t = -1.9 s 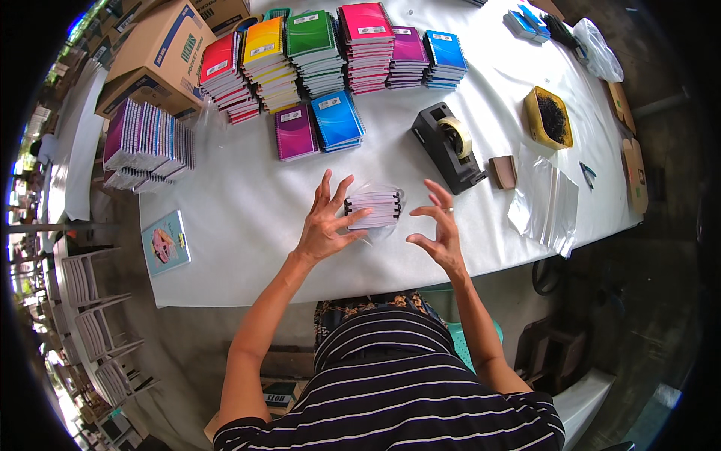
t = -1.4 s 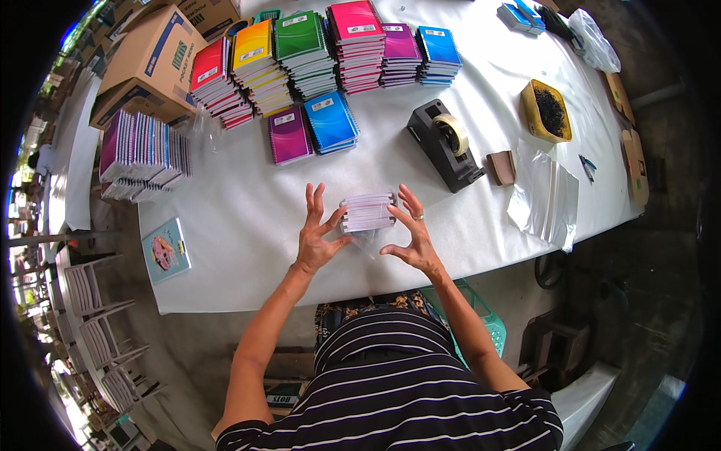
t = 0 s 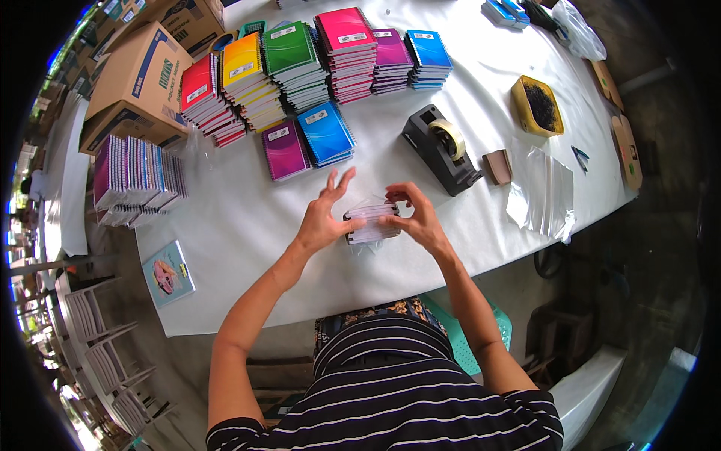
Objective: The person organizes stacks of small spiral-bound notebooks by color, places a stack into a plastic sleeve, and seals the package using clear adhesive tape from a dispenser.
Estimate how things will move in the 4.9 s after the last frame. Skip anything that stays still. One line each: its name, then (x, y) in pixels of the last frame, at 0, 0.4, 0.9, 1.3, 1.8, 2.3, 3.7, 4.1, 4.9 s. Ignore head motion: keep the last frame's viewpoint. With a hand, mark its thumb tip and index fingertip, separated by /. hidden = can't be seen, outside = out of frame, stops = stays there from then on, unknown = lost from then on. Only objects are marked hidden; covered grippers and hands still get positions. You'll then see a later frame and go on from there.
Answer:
left hand: (364, 216)/(362, 190) (357, 244)/(370, 214) (346, 250)/(373, 220) (344, 248)/(370, 218) (354, 245)/(377, 219) (379, 235)/(398, 194) (334, 244)/(326, 212) (355, 254)/(369, 236) (362, 245)/(369, 232)
right hand: (381, 217)/(387, 209) (386, 228)/(375, 219) (471, 169)/(474, 171) (478, 195)/(480, 196) (378, 244)/(376, 256) (371, 250)/(371, 259) (386, 268)/(390, 262) (401, 268)/(400, 240) (383, 245)/(386, 236)

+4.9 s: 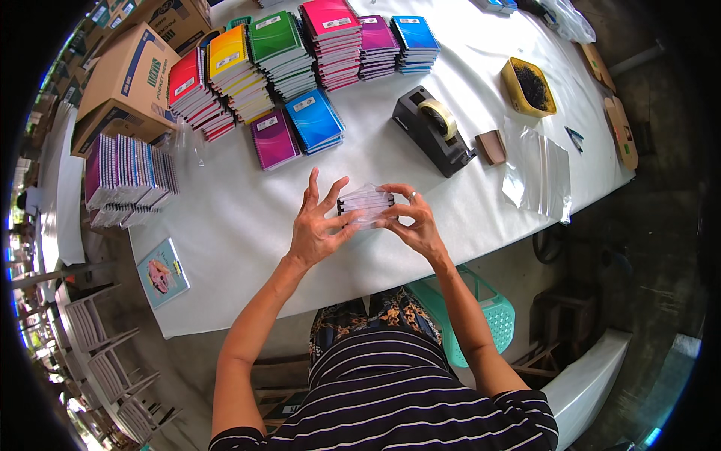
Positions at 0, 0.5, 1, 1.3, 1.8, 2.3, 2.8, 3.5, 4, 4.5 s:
plastic-wrapped notebook bundle: (366, 207) (368, 211) (371, 218) (367, 217) (372, 215) (373, 213) (379, 214) (317, 210) (52, 213) (86, 199)
left hand: (355, 229)/(361, 215) (360, 213)/(358, 172) (352, 227)/(368, 204) (343, 241)/(367, 207) (347, 239)/(369, 205) (351, 236)/(371, 204) (373, 231)/(375, 190) (257, 220)/(234, 190) (54, 236)/(60, 217) (79, 212)/(84, 197)
right hand: (377, 228)/(379, 219) (373, 211)/(376, 194) (377, 218)/(367, 209) (411, 207)/(397, 200) (483, 155)/(476, 157) (408, 204)/(406, 215) (376, 234)/(376, 241) (334, 198)/(335, 193) (57, 208)/(69, 177) (108, 176)/(104, 156)

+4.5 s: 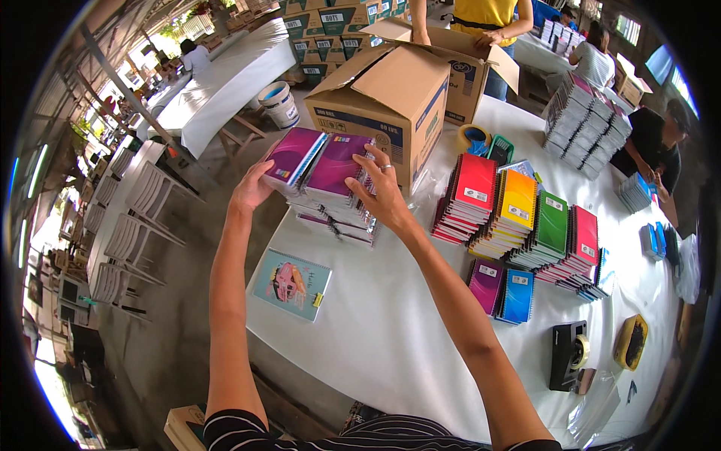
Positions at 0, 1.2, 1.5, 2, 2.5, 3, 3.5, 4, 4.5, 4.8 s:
purple spiral notebook: hidden (594, 259) (576, 318) (478, 307) hidden hidden hidden hidden hidden hidden
blue spiral notebook: (517, 295) (517, 295) (517, 295) (515, 289) (471, 333) (430, 312) (442, 312) hidden hidden hidden
purple spiral notebook: (484, 285) (484, 285) (484, 285) (484, 285) (484, 285) (482, 283) (481, 290) (501, 293) hidden hidden
pink spiral notebook: (585, 235) (585, 235) (585, 235) (585, 235) (585, 235) (585, 235) (585, 235) (583, 236) (508, 298) (499, 288)
green spiral notebook: (552, 221) (552, 221) (552, 221) (552, 221) (552, 221) (552, 221) (552, 221) (552, 221) (552, 221) (544, 238)
left hand: (271, 159)/(285, 150) (531, 303)/(528, 288) (563, 303)/(566, 308) (470, 294)/(477, 295) (465, 324)/(467, 317) (423, 304)/(425, 302) (426, 296)/(438, 297) (503, 286)/(504, 279) (504, 292)/(503, 280) (477, 262)/(493, 266)
right hand: (348, 182)/(357, 158) (590, 279)/(589, 268) (569, 344)/(570, 337) (512, 306)/(524, 305) (477, 304)/(468, 296) (481, 308)/(482, 293) (484, 325)/(479, 310) (580, 263)/(583, 245) (537, 273)/(545, 255) (542, 272)/(541, 257)

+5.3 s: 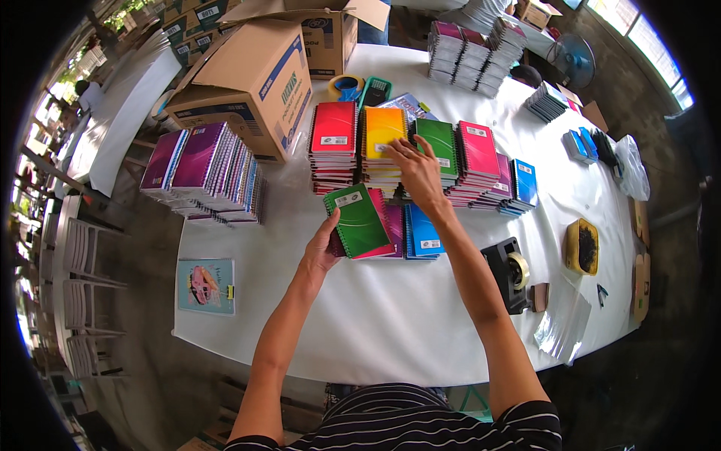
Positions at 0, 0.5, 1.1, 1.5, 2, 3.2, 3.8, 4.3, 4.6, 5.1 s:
yellow spiral notebook: (384, 133) (349, 230) (368, 268) hidden hidden hidden hidden hidden hidden hidden
red spiral notebook: (333, 127) (333, 127) (339, 248) (320, 261) (337, 261) hidden hidden hidden hidden hidden
purple spiral notebook: (393, 231) (393, 231) (393, 231) (382, 229) (363, 262) (461, 286) hidden hidden hidden hidden
blue spiral notebook: (425, 231) (425, 231) (425, 231) (425, 231) (425, 231) (429, 282) (417, 312) hidden hidden hidden
blue spiral notebook: (525, 183) (525, 183) (525, 183) (525, 183) (525, 183) (523, 181) (441, 309) (420, 333) (424, 318) (420, 314)
left hand: (337, 209)/(352, 206) (334, 224)/(347, 218) (300, 232)/(347, 224) (297, 260)/(319, 247) (339, 262)/(357, 251) (415, 276)/(428, 266) (420, 306)/(438, 289) (417, 333)/(412, 282) (425, 331)/(408, 273) (407, 320)/(405, 278)
right hand: (403, 162)/(390, 145) (352, 178)/(342, 159) (355, 216)/(334, 222) (383, 253)/(378, 233) (384, 275)/(378, 259) (531, 191)/(539, 194) (468, 307)/(478, 272) (421, 334)/(435, 298) (419, 329)/(443, 292) (415, 324)/(432, 290)

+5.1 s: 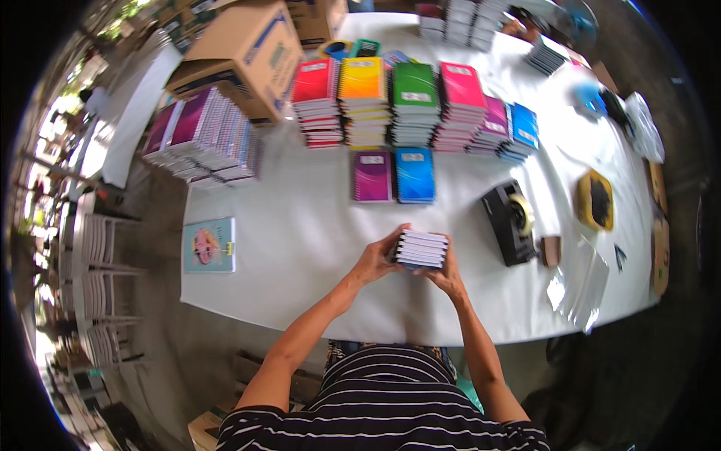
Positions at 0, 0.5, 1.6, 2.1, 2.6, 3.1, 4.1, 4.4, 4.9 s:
blue spiral notebook: (419, 264) (423, 270) (438, 282) (455, 253) (481, 277) (475, 289) (492, 280) (495, 282) (480, 275)
clear plastic sheet: hidden (291, 122) (279, 172) (322, 207) (369, 245) (354, 256) (404, 287) (411, 268) (389, 249)
left hand: (404, 268)/(402, 225) (290, 136)/(282, 124) (292, 193)/(289, 175) (407, 272)/(413, 252) (350, 274)/(342, 246) (322, 261)/(332, 242) (387, 264)/(372, 243) (388, 289)/(395, 261) (396, 276)/(412, 251)
right hand: (413, 272)/(430, 237) (425, 280)/(439, 246) (444, 287)/(450, 263) (464, 253)/(464, 227) (488, 277)/(486, 253) (478, 290)/(478, 258) (496, 280)/(489, 260) (500, 283)/(494, 263) (485, 276)/(473, 255)

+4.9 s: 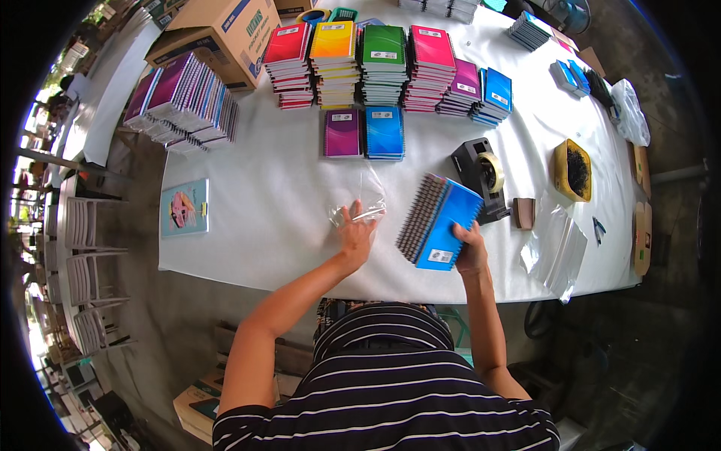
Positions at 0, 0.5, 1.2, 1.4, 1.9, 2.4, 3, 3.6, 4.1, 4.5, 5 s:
blue spiral notebook: (448, 225) (403, 200) (368, 181) (374, 181) (374, 198) (375, 212) stops
clear plastic sheet: (360, 205) (349, 201) (359, 225) (354, 223) (359, 230) (366, 239) (366, 239) (375, 239) (389, 201) stops
left hand: (368, 234)/(383, 208) (364, 223)/(375, 203) (353, 233)/(375, 217) (366, 254)/(391, 246) (337, 217)/(333, 191) (338, 223)/(335, 191) (371, 208)/(353, 189) (368, 206)/(352, 188) (362, 206)/(348, 186) (383, 209)/(350, 187) (370, 206)/(347, 186)
right hand: (453, 226)/(442, 208) (408, 193)/(397, 194) (367, 176)/(370, 177) (370, 172)/(372, 176) (375, 196)/(380, 189) (373, 211)/(382, 205) (395, 207)/(399, 201) (421, 223)/(442, 216) (389, 237)/(392, 218) (381, 250)/(374, 239) (398, 222)/(410, 200)

